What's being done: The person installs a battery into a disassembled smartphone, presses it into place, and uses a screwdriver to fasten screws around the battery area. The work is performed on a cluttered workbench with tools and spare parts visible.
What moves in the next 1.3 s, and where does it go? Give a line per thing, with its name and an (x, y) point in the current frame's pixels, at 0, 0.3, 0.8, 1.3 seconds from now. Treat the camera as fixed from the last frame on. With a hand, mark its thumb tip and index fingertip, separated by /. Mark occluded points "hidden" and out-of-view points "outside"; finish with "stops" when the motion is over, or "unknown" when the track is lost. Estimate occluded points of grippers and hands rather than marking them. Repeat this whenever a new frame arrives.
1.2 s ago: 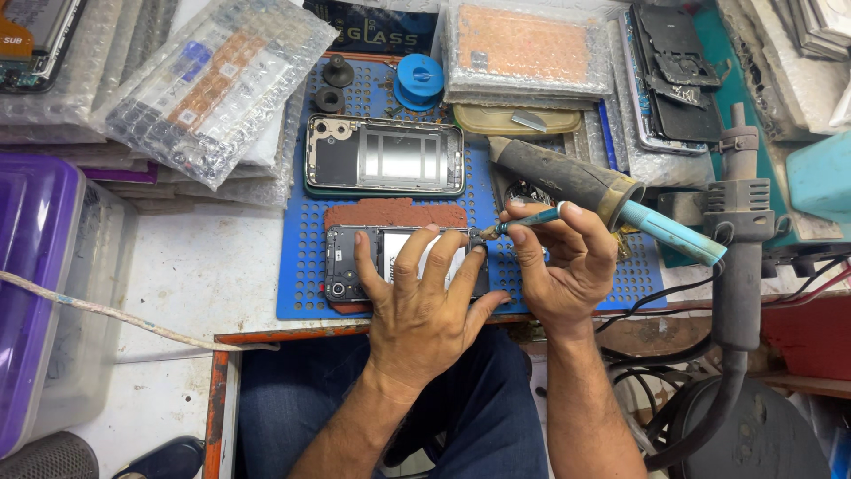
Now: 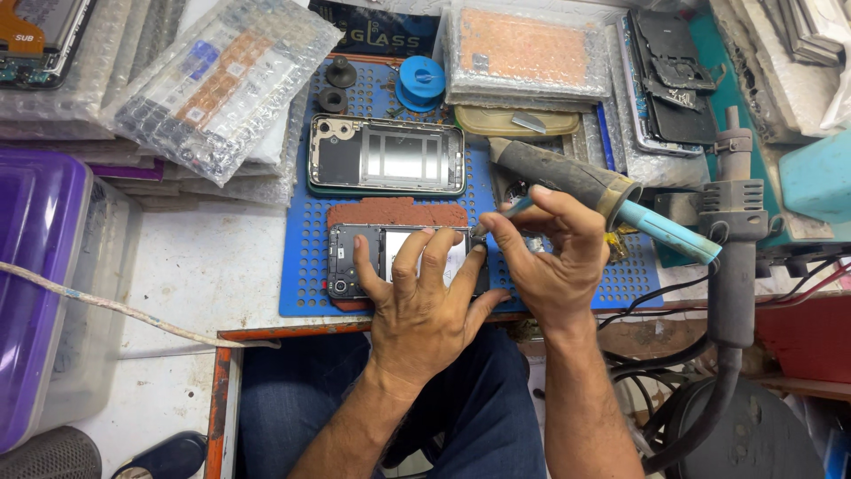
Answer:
teal precision screwdriver: (509, 213) (502, 206) (502, 209) (516, 196)
left hand: (504, 296)/(477, 254) (504, 296)/(476, 253) (502, 296)/(474, 252) (497, 282)/(453, 236)
right hand: (490, 220)/(545, 189) (486, 223)/(531, 180) (490, 224)/(534, 183) (505, 205)/(556, 172)

